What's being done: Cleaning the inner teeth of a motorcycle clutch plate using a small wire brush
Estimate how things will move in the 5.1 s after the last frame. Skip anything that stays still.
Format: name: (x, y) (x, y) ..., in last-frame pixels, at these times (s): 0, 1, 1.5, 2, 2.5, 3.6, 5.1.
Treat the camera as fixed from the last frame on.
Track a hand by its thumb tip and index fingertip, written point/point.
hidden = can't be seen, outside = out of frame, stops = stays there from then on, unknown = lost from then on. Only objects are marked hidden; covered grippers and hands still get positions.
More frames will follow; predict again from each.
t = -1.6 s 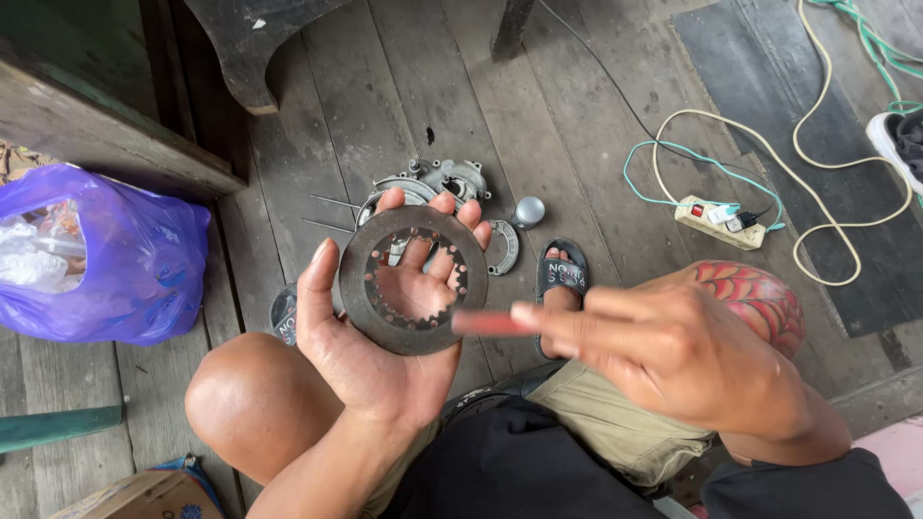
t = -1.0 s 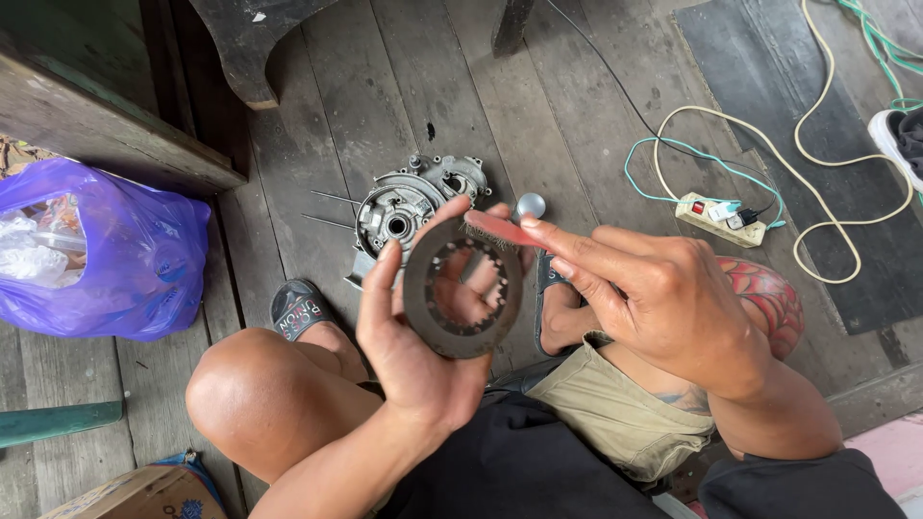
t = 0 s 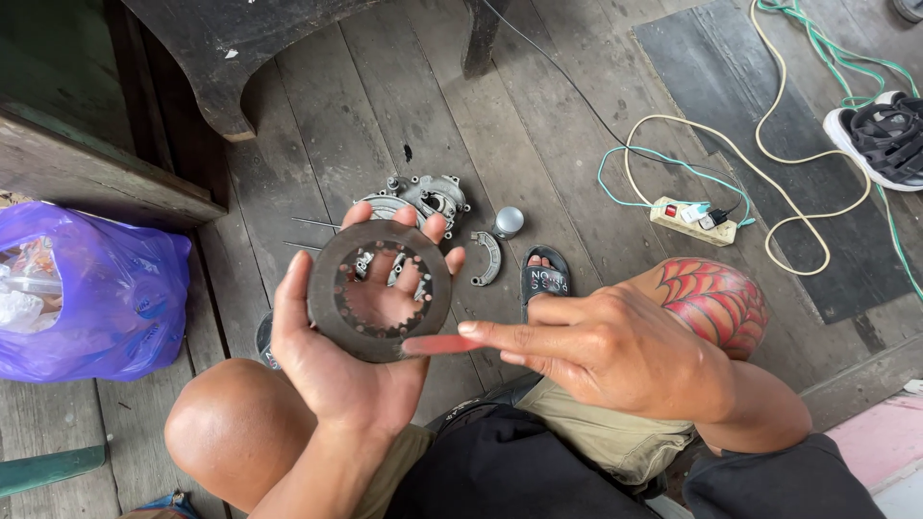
toothed metal clutch plate: (381, 290) (379, 292) (405, 299) (424, 304) (358, 291) stops
small red wire brush: (473, 342) (491, 272) (495, 258) (492, 258) (480, 318) (475, 321) (475, 312)
left hand: (302, 259)/(365, 204) (302, 257)/(364, 206) (338, 260)/(392, 217) (358, 256)/(423, 221) (272, 259)/(336, 205) (270, 264)/(330, 208) (272, 268)/(332, 210)
right hand: (516, 356)/(467, 332) (526, 303)/(490, 259) (536, 290)/(496, 242) (525, 288)/(487, 242) (525, 344)/(475, 305) (518, 339)/(474, 307) (524, 332)/(475, 298)

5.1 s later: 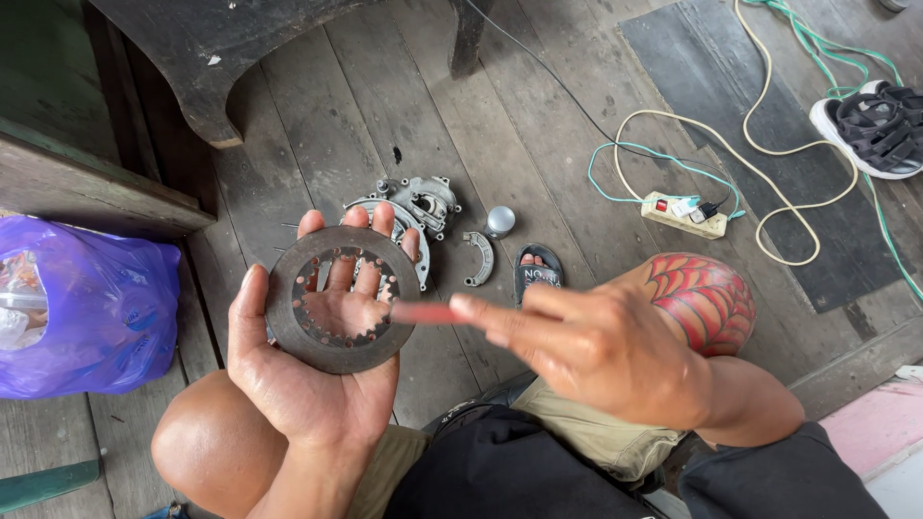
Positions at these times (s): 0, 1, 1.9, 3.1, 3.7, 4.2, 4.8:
toothed metal clutch plate: (343, 300) (347, 301) (347, 302) (335, 301) (344, 300) (394, 306) (353, 300)
small red wire brush: (461, 314) (473, 285) (474, 288) (472, 295) (457, 305) (459, 261) (432, 361)
left hand: (253, 277)/(313, 217) (260, 277)/(320, 221) (259, 279)/(320, 221) (243, 282)/(301, 219) (255, 278)/(315, 220) (324, 276)/(380, 223) (268, 276)/(327, 217)
right hand: (512, 333)/(460, 300) (511, 307)/(471, 269) (513, 311)/(473, 271) (518, 321)/(468, 278) (498, 329)/(452, 288) (495, 290)/(458, 247) (476, 376)/(432, 349)

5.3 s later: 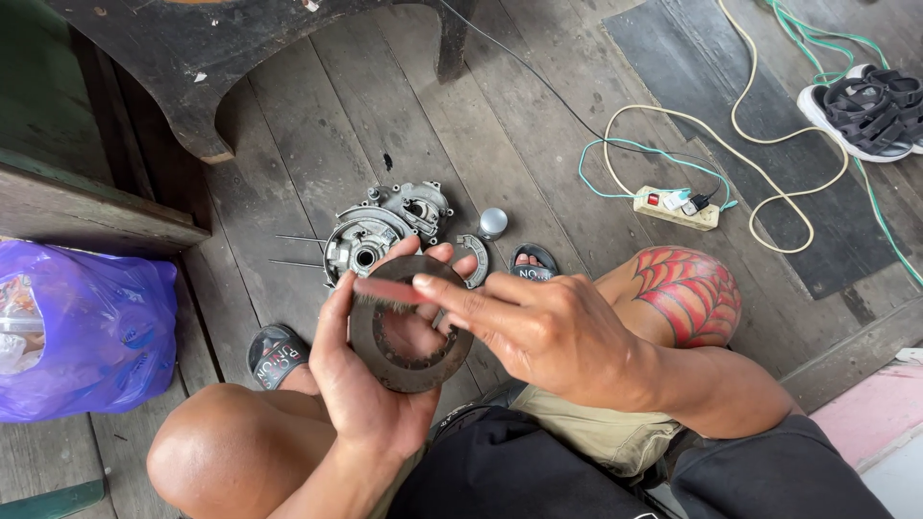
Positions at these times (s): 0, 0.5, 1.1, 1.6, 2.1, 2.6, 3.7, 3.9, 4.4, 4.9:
toothed metal clutch plate: (411, 323) (352, 306) (365, 313) (387, 319) (324, 312) (381, 322) (404, 331) stops
small red wire brush: (425, 297) (454, 270) (419, 350) (446, 264) (447, 310) (438, 273) (423, 335) (429, 322) (438, 328) (436, 356)
left hand: (348, 279)/(412, 238) (273, 277)/(332, 220) (291, 281)/(349, 228) (310, 282)/(386, 235) (236, 288)/(303, 227) (308, 282)/(381, 234) (340, 279)/(422, 240) (344, 279)/(421, 241) (347, 278)/(423, 241) (353, 280)/(428, 241)
right hand: (469, 319)/(422, 282) (486, 296)/(453, 250) (462, 361)/(413, 337) (487, 289)/(445, 247) (491, 332)/(445, 294) (473, 297)/(436, 255) (469, 358)/(418, 323) (477, 342)/(429, 312) (483, 347)/(437, 314) (478, 372)/(436, 348)

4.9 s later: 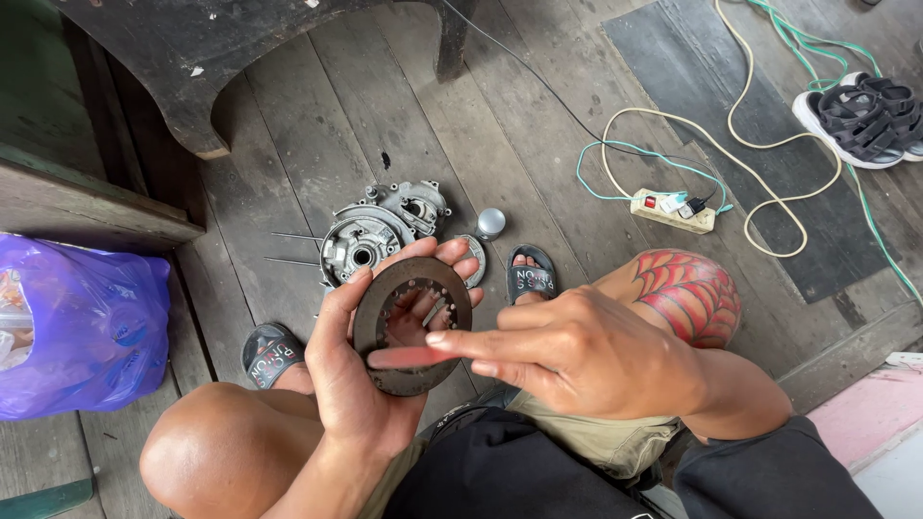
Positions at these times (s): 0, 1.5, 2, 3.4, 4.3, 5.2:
toothed metal clutch plate: (412, 326) (386, 320) (336, 312) (321, 315) (334, 317) (338, 317)
small red wire brush: (440, 353) (464, 328) (450, 345) (518, 237) hidden (819, 408)
left hand: (356, 276)/(431, 238) (313, 275)/(386, 231) (241, 288)/(311, 225) (216, 296)/(290, 226) (235, 294)/(306, 228) (244, 293)/(311, 229)
right hand: (482, 370)/(440, 345) (504, 340)/(460, 317) (495, 359)/(450, 336) (545, 271)/(513, 227) (738, 509)/outside (762, 430)/(775, 425)

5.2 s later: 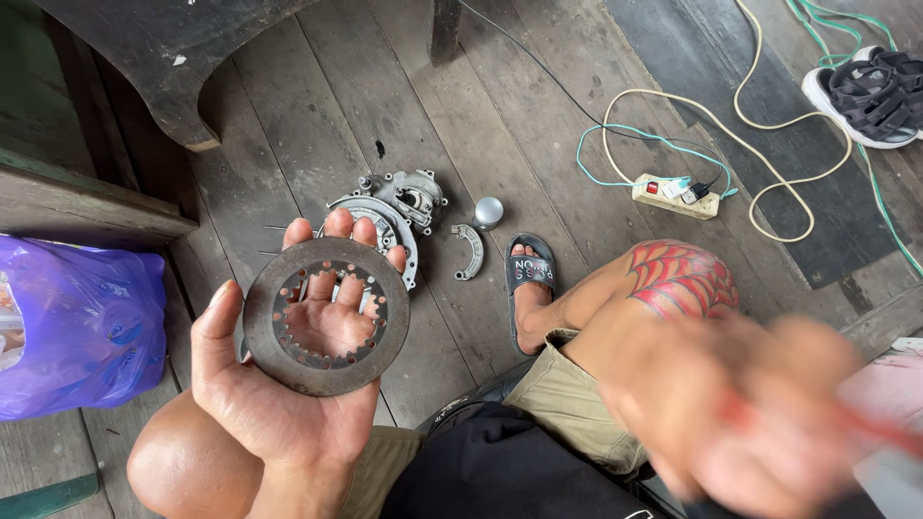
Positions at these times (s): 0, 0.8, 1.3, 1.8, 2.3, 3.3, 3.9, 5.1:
small red wire brush: (822, 421) (428, 339) (442, 302) (442, 300) (434, 344) (449, 298) (444, 317) (445, 342)
right hand: (761, 442)/(775, 439) (477, 357)/(430, 337) (480, 321)/(442, 295) (489, 321)/(446, 292) (482, 358)/(438, 336) (491, 316)/(451, 289) (487, 327)/(445, 306) (495, 347)/(444, 335)

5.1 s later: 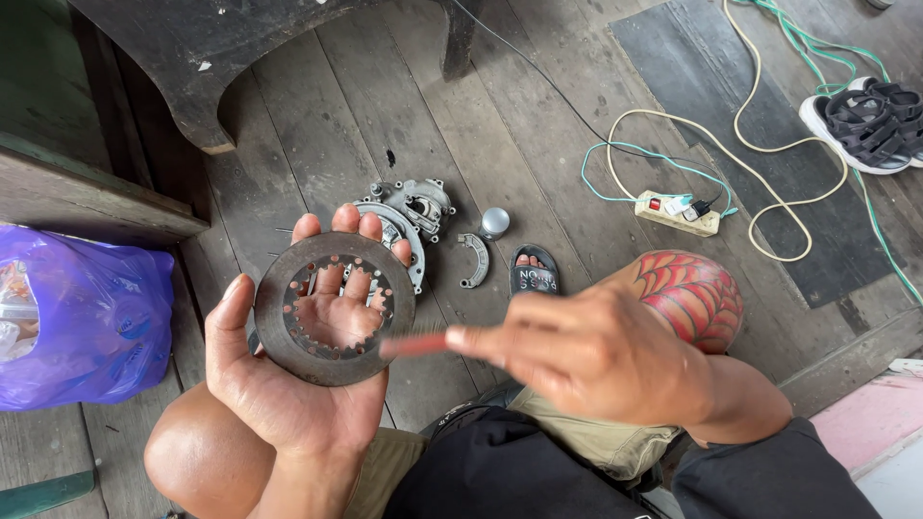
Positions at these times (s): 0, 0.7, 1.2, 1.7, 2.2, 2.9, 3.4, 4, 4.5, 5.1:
toothed metal clutch plate: (335, 308) (335, 308) (332, 309) (336, 308) (414, 302) (486, 312) (468, 283) (374, 298) (395, 343) (391, 341)
small red wire brush: (454, 342) (465, 293) (447, 350) (454, 319) (484, 264) (541, 238) (538, 205) (487, 283) (492, 278) (488, 296)
left hand: (238, 285)/(306, 223) (240, 286)/(306, 225) (236, 288)/(305, 225) (238, 287)/(311, 220) (340, 257)/(397, 221) (406, 290)/(468, 288) (409, 294)/(449, 283) (312, 288)/(347, 286) (335, 291)/(369, 329) (332, 300)/(366, 317)
right hand: (503, 347)/(454, 334) (511, 313)/(467, 292) (496, 360)/(449, 345) (497, 337)/(454, 317) (481, 302)/(493, 262) (544, 269)/(546, 285) (531, 244)/(534, 262) (523, 299)/(494, 284) (524, 290)/(497, 280) (525, 307)/(496, 303)

